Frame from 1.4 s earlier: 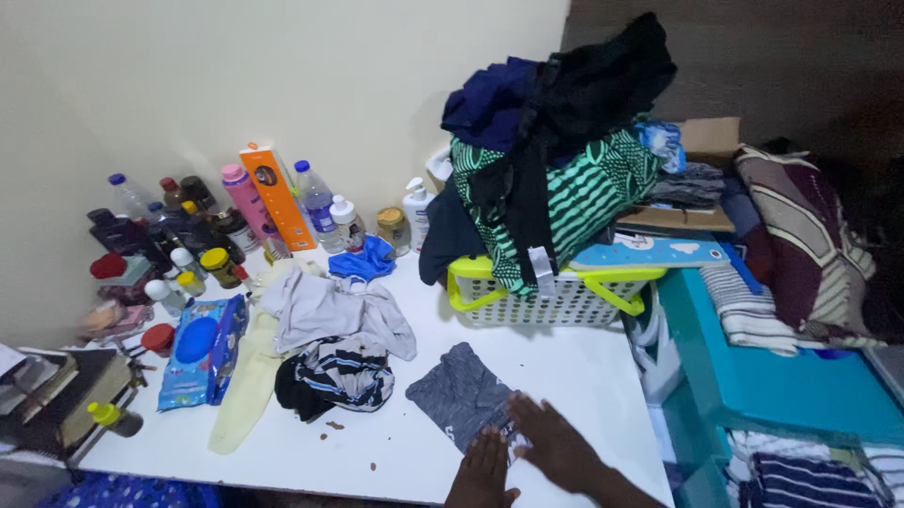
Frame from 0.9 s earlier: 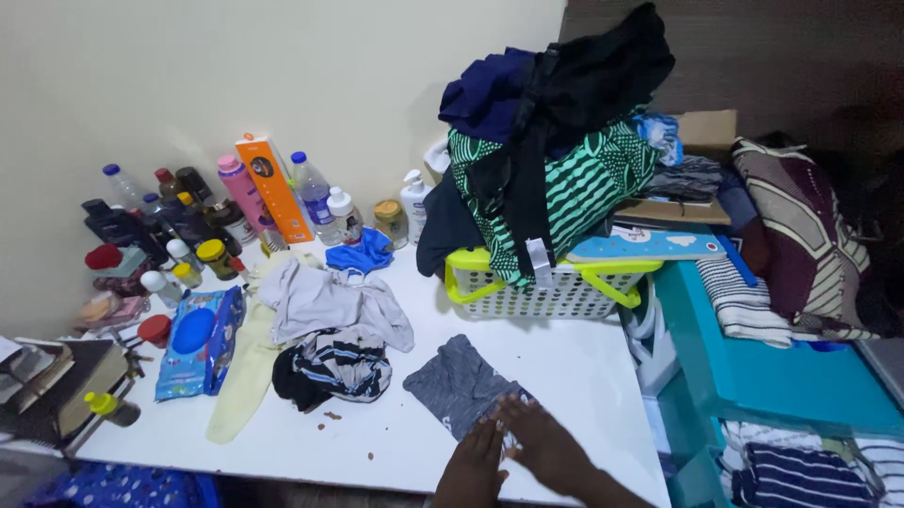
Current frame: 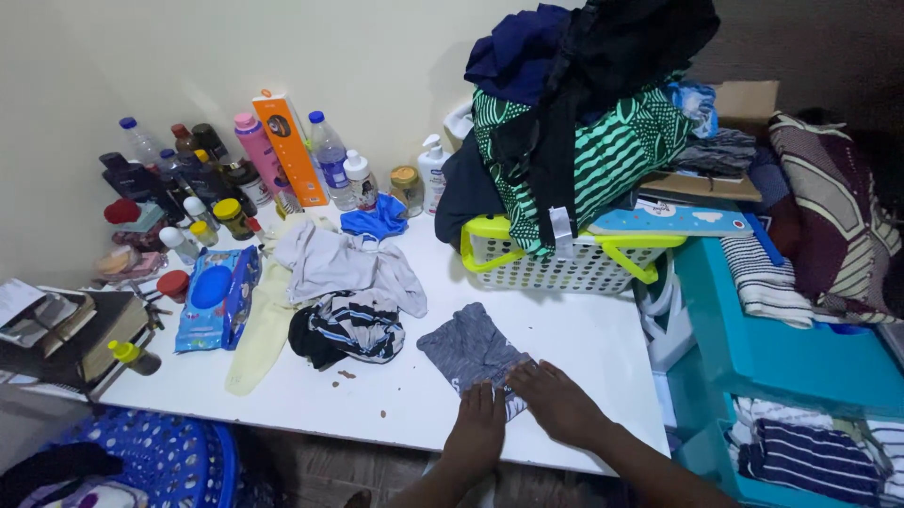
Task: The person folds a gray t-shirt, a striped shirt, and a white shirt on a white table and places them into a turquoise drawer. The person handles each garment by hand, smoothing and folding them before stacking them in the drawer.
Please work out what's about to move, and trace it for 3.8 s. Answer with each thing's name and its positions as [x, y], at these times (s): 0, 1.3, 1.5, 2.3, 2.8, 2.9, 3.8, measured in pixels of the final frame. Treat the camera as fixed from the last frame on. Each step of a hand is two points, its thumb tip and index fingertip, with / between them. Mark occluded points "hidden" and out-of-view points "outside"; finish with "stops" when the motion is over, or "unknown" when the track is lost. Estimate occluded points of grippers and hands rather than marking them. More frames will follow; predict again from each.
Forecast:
left hand: [495, 423]/[495, 388] [481, 435]/[486, 408] [475, 435]/[478, 409] [461, 401]/[451, 402] [462, 402]/[449, 405] [460, 403]/[443, 403] [473, 417]/[472, 388]
right hand: [531, 411]/[511, 374] [535, 400]/[520, 379] [531, 402]/[515, 381] [516, 383]/[530, 383] [509, 380]/[527, 380] [509, 380]/[529, 380] [479, 411]/[474, 375]

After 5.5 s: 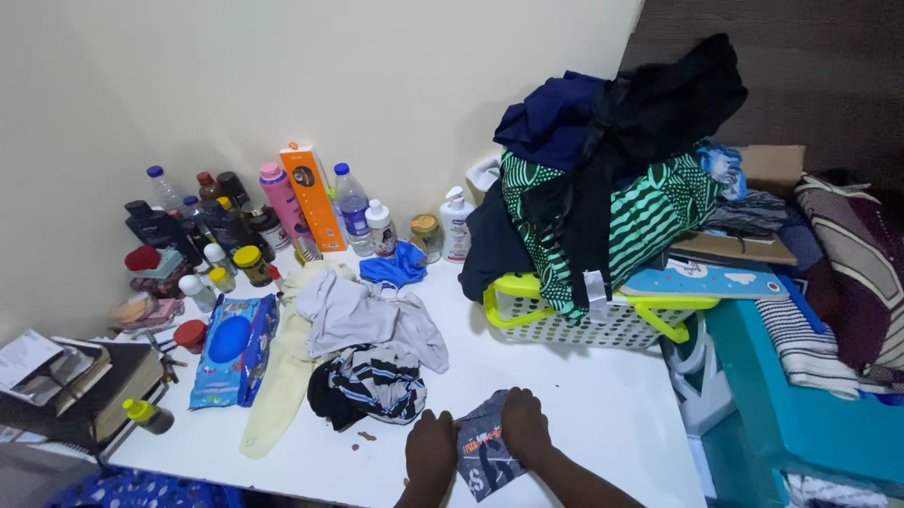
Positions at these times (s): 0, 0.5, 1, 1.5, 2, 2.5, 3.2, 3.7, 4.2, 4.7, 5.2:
gray printed t-shirt: [484, 443] [485, 423] [491, 422] [492, 439] [496, 438] [496, 420] [491, 411] [501, 403] [501, 389] [504, 404] [508, 417]
left hand: [459, 425]/[447, 428] [525, 485]/[494, 433] [485, 478]/[492, 430] [479, 469]/[485, 444] [474, 457]/[469, 438] [469, 414]/[458, 424] [457, 393]/[450, 394] [492, 431]/[494, 395] [485, 427]/[489, 396] [493, 448]/[493, 398] [502, 444]/[491, 419]
right hand: [511, 417]/[512, 405] [508, 412]/[514, 406] [517, 476]/[522, 427] [533, 497]/[513, 449] [531, 464]/[526, 448] [524, 431]/[525, 416] [516, 407]/[531, 413] [521, 397]/[532, 398] [470, 417]/[484, 382] [505, 425]/[536, 384] [525, 449]/[540, 415]

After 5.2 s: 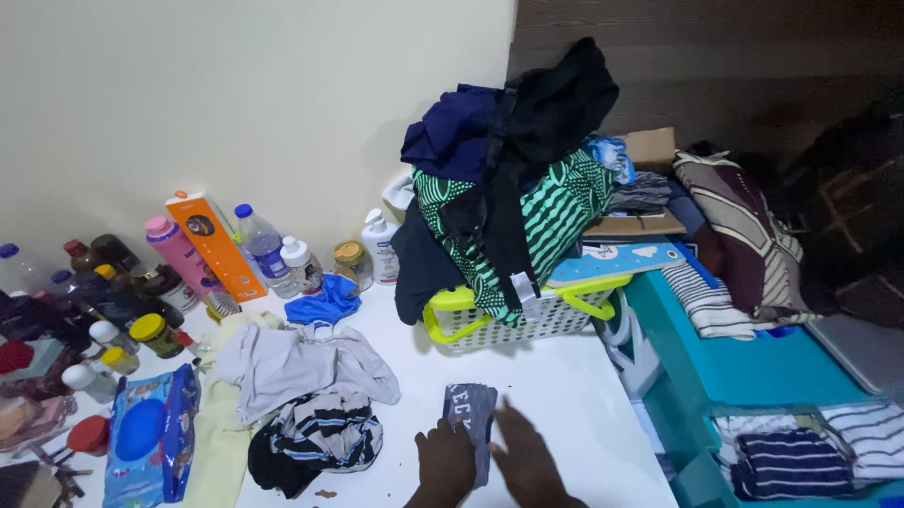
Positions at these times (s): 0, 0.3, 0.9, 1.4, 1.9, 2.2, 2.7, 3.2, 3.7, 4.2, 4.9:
gray printed t-shirt: [472, 421] [461, 432] [498, 446] [495, 444] [509, 449] [495, 448] [510, 443] [520, 438] [503, 438] [512, 446] [546, 446]
left hand: [471, 449]/[456, 427] [481, 473]/[478, 457] [483, 459]/[482, 432] [492, 480]/[470, 429] [496, 487]/[476, 429] [503, 492]/[474, 429] [510, 471]/[508, 445] [511, 459]/[510, 438] [492, 459]/[497, 447] [493, 468]/[474, 422] [535, 469]/[528, 448]
right hand: [493, 448]/[501, 411] [503, 463]/[478, 439] [519, 444]/[509, 425] [501, 490]/[510, 435] [523, 476]/[537, 419] [488, 478]/[498, 422] [506, 484]/[516, 427] [524, 445]/[548, 396] [514, 466]/[528, 417] [539, 443]/[557, 416] [558, 431]/[571, 413]

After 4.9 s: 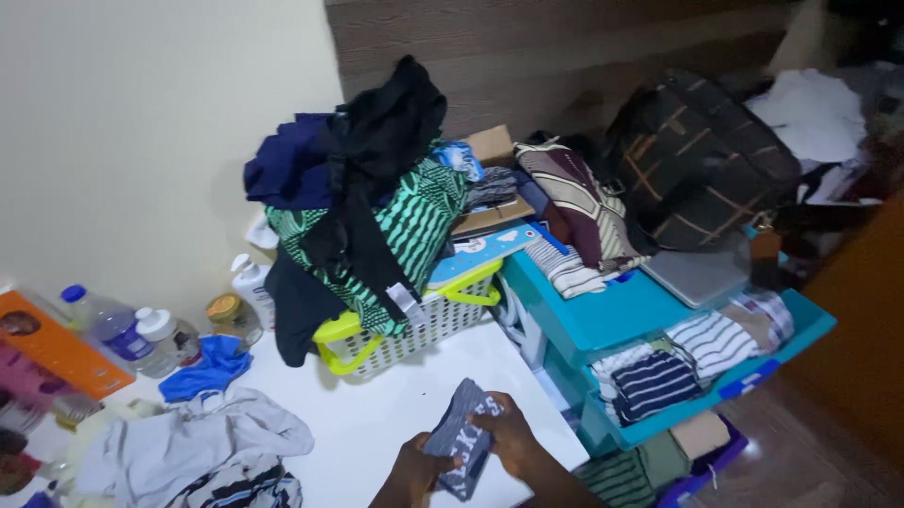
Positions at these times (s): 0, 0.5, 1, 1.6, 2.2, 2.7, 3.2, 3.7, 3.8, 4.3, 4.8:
gray printed t-shirt: [465, 437] [550, 393] [629, 381] [680, 366] [650, 367] [646, 369] [648, 370] [646, 362] [645, 366] [662, 376] [662, 376]
left hand: [460, 463]/[451, 445] [546, 413]/[537, 394] [636, 410]/[620, 384] [655, 358]/[643, 363] [636, 367]/[608, 355] [637, 391]/[646, 367] [633, 397]/[639, 369] [646, 397]/[642, 383] [652, 406]/[641, 393] [669, 430]/[651, 407] [607, 408]/[601, 386]
right hand: [470, 420]/[481, 399] [555, 375]/[550, 364] [653, 370]/[648, 354] [706, 346]/[708, 342] [668, 352]/[673, 316] [654, 365]/[663, 331] [641, 388]/[664, 334] [650, 392]/[661, 341] [646, 393]/[664, 343] [648, 403]/[653, 371] [614, 390]/[620, 388]

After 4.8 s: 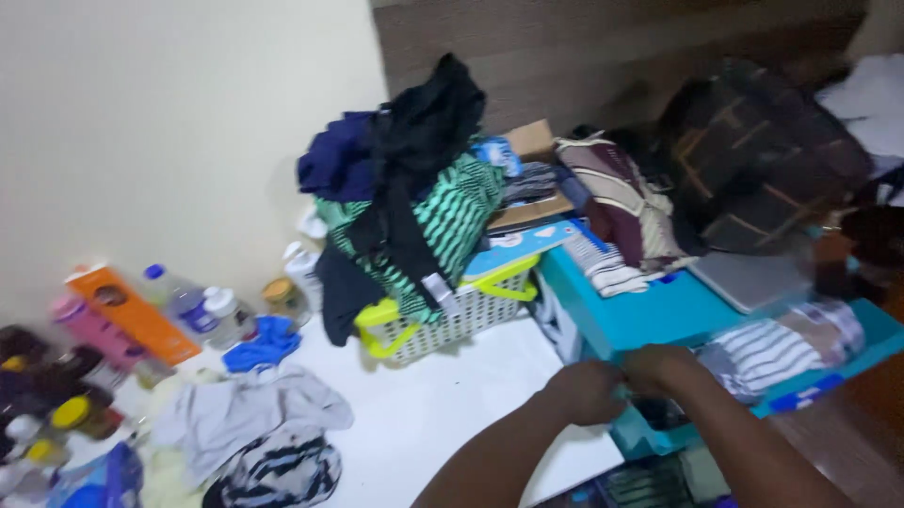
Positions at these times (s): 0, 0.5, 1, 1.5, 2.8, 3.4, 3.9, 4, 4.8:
black, white and blue striped shirt: [285, 473] [285, 473] [299, 471] [314, 452] [382, 381] [373, 342] [374, 323] [382, 330] [407, 372]
left hand: [625, 407]/[621, 385] [412, 401]/[411, 401] [291, 442]/[276, 429] [354, 402]/[344, 392] [283, 391]/[272, 360] [257, 301]/[253, 299] [291, 325]/[291, 306] [292, 313]/[289, 305] [261, 403]/[263, 371]
right hand: [636, 391]/[644, 389] [457, 413]/[470, 397] [397, 464]/[401, 445] [386, 431]/[372, 393] [477, 318]/[482, 294] [466, 254]/[472, 229] [480, 232]/[488, 214] [491, 239]/[496, 234] [510, 261]/[534, 250]

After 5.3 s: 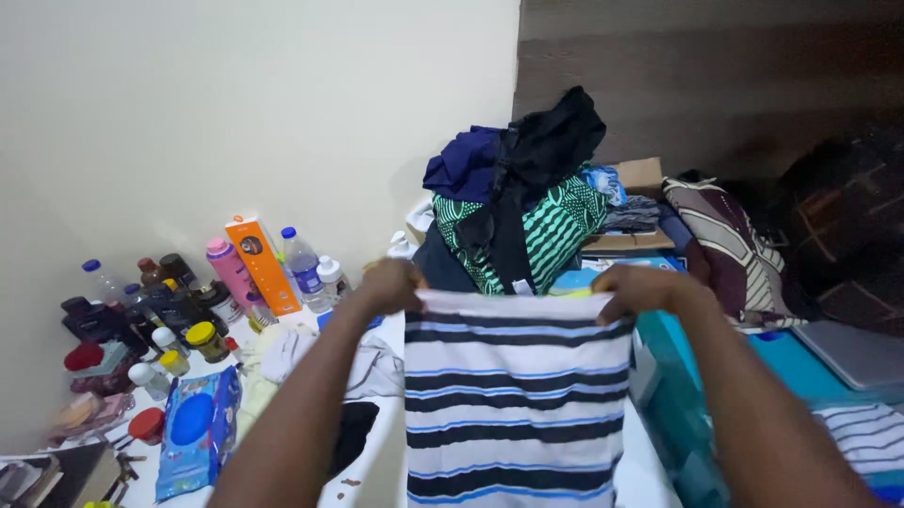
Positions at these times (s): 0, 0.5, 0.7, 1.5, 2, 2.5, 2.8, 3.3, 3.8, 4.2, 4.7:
black, white and blue striped shirt: [513, 402] [491, 452] [490, 455] [488, 452] [487, 363] [507, 387] [522, 400] [513, 401] [505, 431] [501, 432] [497, 422]
left hand: [422, 312]/[414, 291] [412, 422]/[407, 411] [420, 466]/[403, 459] [386, 467]/[381, 463] [380, 344]/[385, 337] [382, 367]/[385, 360] [394, 379]/[398, 375] [372, 370]/[386, 361] [452, 419]/[429, 395] [460, 462]/[456, 442] [484, 463]/[448, 422]
right hand: [600, 326]/[595, 305] [571, 427]/[589, 416] [567, 480]/[588, 473] [571, 416]/[578, 418] [592, 325]/[577, 318] [620, 351]/[616, 339] [628, 351]/[631, 344] [623, 313]/[620, 329] [558, 394]/[560, 374] [551, 462]/[561, 418] [497, 459]/[507, 415]

